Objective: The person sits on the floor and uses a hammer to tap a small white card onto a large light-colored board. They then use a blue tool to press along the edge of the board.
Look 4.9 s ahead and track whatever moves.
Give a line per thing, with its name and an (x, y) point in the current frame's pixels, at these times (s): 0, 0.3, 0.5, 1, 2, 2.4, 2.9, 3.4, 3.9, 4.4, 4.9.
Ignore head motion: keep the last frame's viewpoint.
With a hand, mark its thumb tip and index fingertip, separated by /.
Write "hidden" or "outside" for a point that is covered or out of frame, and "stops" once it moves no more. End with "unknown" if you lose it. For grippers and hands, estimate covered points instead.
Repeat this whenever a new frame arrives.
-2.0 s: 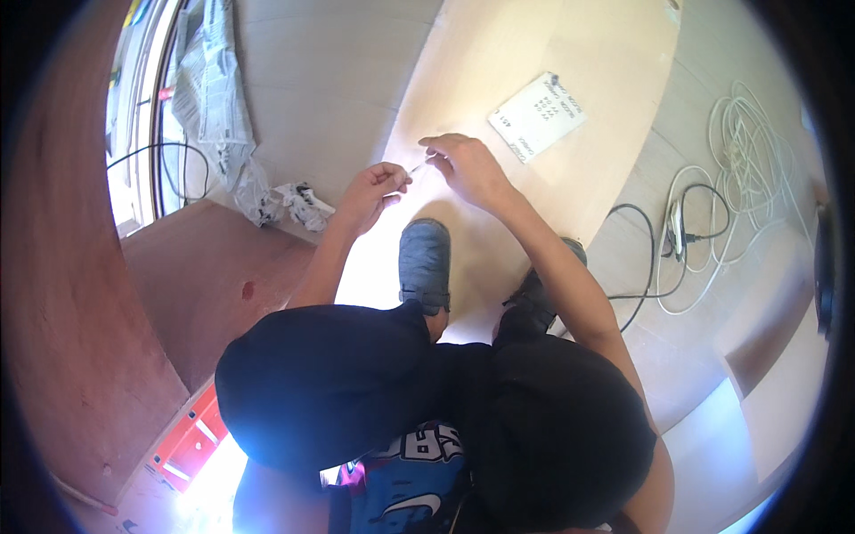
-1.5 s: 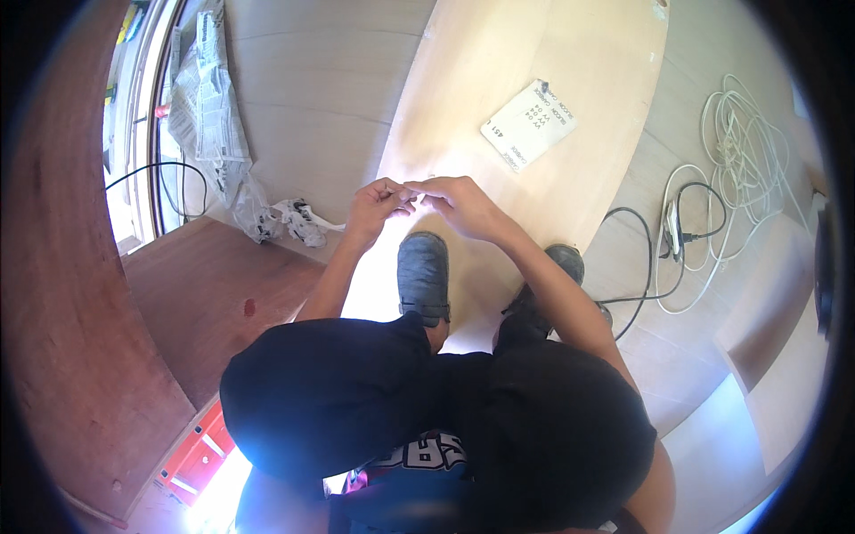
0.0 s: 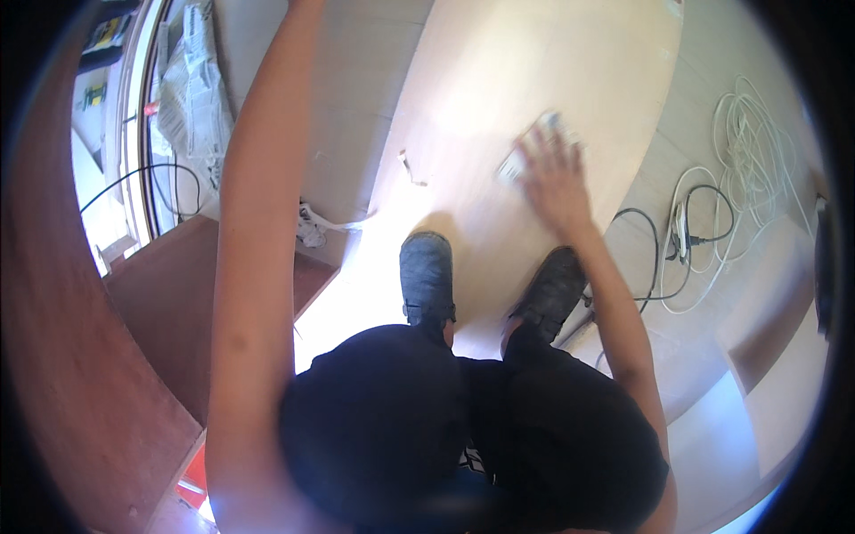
white printed sandpaper sheet: (537, 151) (550, 67) (431, 129) (413, 119) (522, 188) (621, 136) (628, 150) (620, 180) (654, 130) (656, 117) (644, 148)
thin strip of peeled tape: (409, 170) (409, 170) (397, 180) (309, 207) hidden hidden hidden hidden hidden hidden hidden
left hand: outside (407, 151)/(408, 130) (399, 199)/(403, 188) (312, 198)/(310, 195) (317, 158)/(315, 148) (342, 139)/(342, 131) (338, 146)/(339, 136) (345, 136)/(347, 130) (363, 136)/(367, 128) (364, 136)/(369, 131) (436, 150)/(443, 141)
right hand: (520, 175)/(518, 137) (519, 82)/(524, 50) (429, 164)/(410, 132) (417, 155)/(397, 126) (522, 200)/(518, 166) (589, 132)/(614, 112) (602, 138)/(635, 122) (603, 157)/(630, 135) (638, 119)/(652, 102) (640, 104)/(650, 87) (627, 129)/(637, 110)

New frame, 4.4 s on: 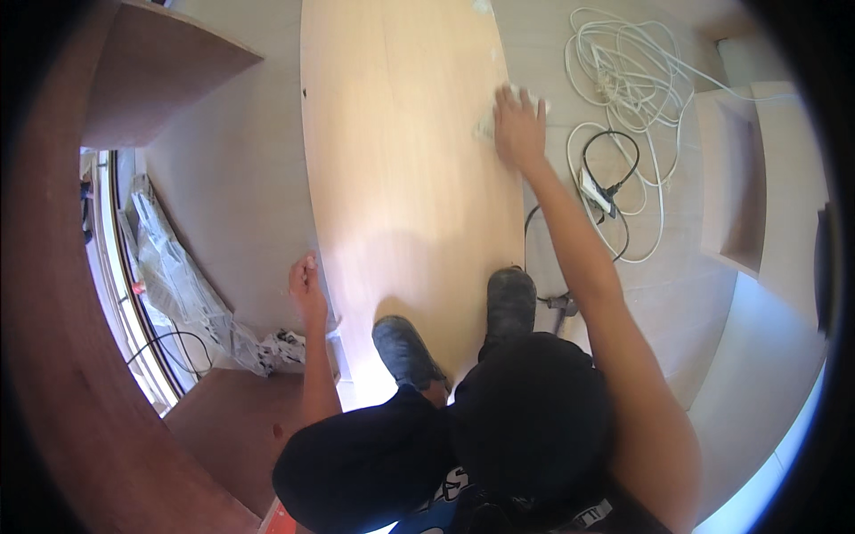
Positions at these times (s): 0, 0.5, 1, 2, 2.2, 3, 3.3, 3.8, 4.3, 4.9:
white printed sandpaper sheet: (512, 120) (518, 152) (527, 186) (528, 136) (468, 35) (387, 60) (374, 62) stops
claw hammer with wooden handle: (558, 322) (558, 322) (559, 328) (561, 339) (563, 335) (577, 111) (515, 56) (513, 56) (509, 64) (509, 70)
left hand: (307, 262)/(310, 256) (353, 253)/(357, 243) (492, 246)/(492, 236) (510, 177)/(516, 134) (500, 104)/(490, 66) (408, 101)/(394, 72) stops
right hand: (497, 118)/(499, 96) (496, 147)/(498, 124) (496, 175)/(498, 153) (550, 343)/(568, 337) (551, 350)/(564, 343) (562, 105)/(565, 109) (499, 41)/(510, 45) (506, 51)/(515, 43) (504, 61)/(516, 50) (506, 67)/(516, 55)

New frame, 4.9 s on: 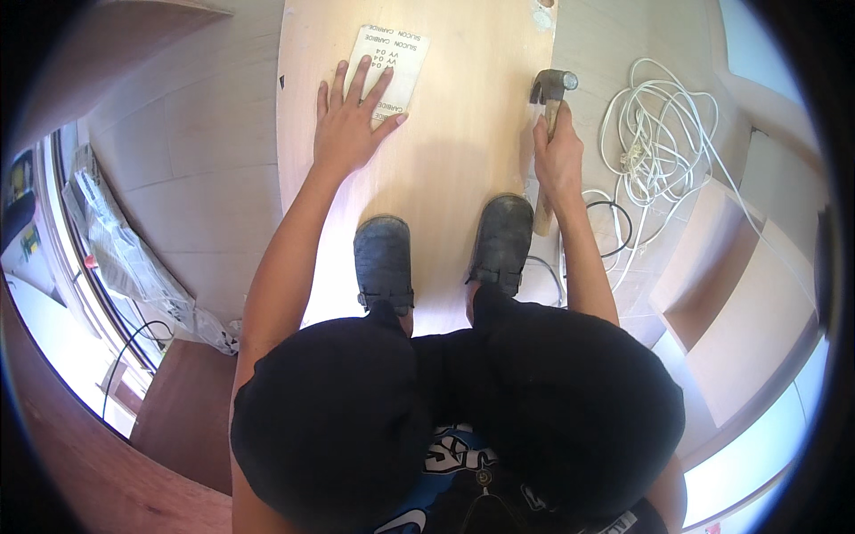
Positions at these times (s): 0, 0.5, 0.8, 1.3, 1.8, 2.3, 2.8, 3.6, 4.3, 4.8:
claw hammer with wooden handle: (548, 146) (544, 121) (544, 121) (548, 160) (543, 180) (544, 202) (543, 194) (537, 207) (527, 202) (528, 224)
right hand: (541, 112)/(557, 96) (537, 100)/(554, 85) (536, 102)/(553, 85) (539, 125)/(556, 107) (532, 158)/(549, 137) (534, 177)/(549, 158) (532, 172)/(551, 152) (527, 192)/(544, 171) (516, 193)/(536, 169) (518, 205)/(537, 179)

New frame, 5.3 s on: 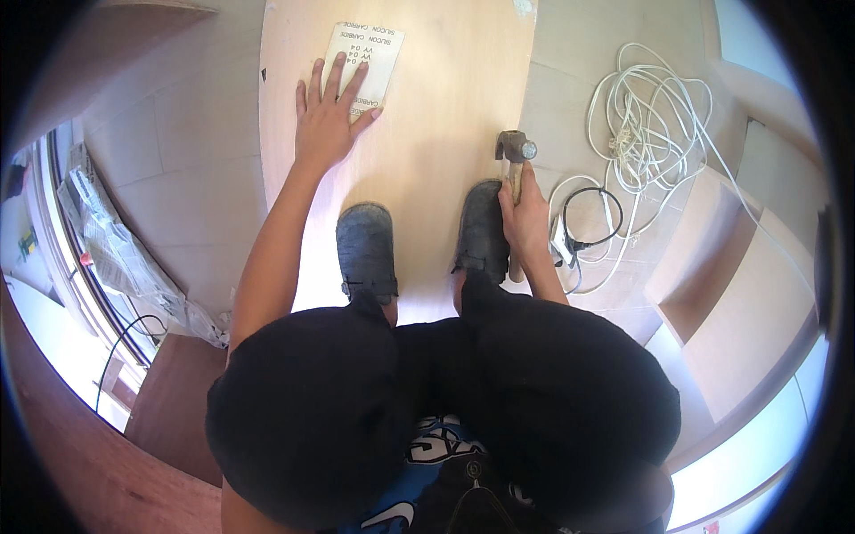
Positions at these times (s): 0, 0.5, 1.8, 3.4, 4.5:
white printed sandpaper sheet: (361, 68) (402, 89) outside (281, 28) hidden
claw hammer with wooden handle: (516, 200) (522, 210) (593, 185) (600, 110) (558, 56)
right hand: (505, 185)/(524, 162) (514, 192)/(529, 169) (593, 159)/(601, 148) (581, 105)/(596, 80) (540, 53)/(552, 47)

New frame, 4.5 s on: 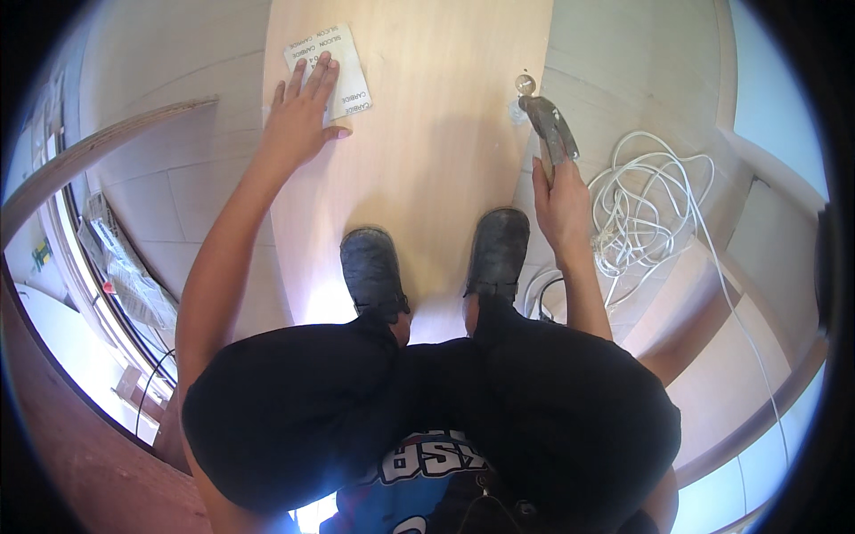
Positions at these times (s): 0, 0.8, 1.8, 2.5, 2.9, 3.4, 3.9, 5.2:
white printed sandpaper sheet: hidden (390, 132) (460, 98) (509, 119) (514, 106) (487, 58) (444, 57) (439, 68)
claw hammer with wooden handle: (553, 168) (560, 196) (580, 149) (587, 193) (584, 196) (585, 202) (585, 199) (538, 171)
right hand: (535, 166)/(548, 156) (546, 176)/(558, 175) (564, 127)/(575, 119) (586, 165)/(595, 151) (586, 166)/(589, 152) (592, 170)/(591, 161) (587, 180)/(592, 170) (526, 152)/(546, 128)

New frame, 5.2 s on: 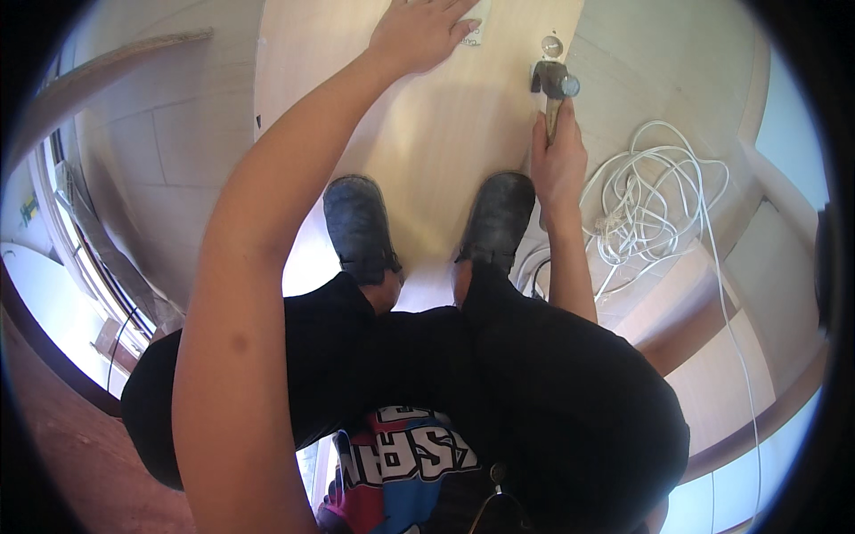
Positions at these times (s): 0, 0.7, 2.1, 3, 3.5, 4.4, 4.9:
white printed sandpaper sheet: (454, 16) hidden outside outside (553, 11) outside (490, 70)
claw hammer with wooden handle: (550, 136) (555, 144) (602, 156) (598, 164) (598, 166) (599, 167) (594, 162)
right hand: (540, 114)/(564, 93) (548, 117)/(573, 97) (604, 127)/(620, 121) (605, 132)/(612, 125) (603, 132)/(608, 128) (604, 136)/(610, 129) (603, 131)/(602, 127)

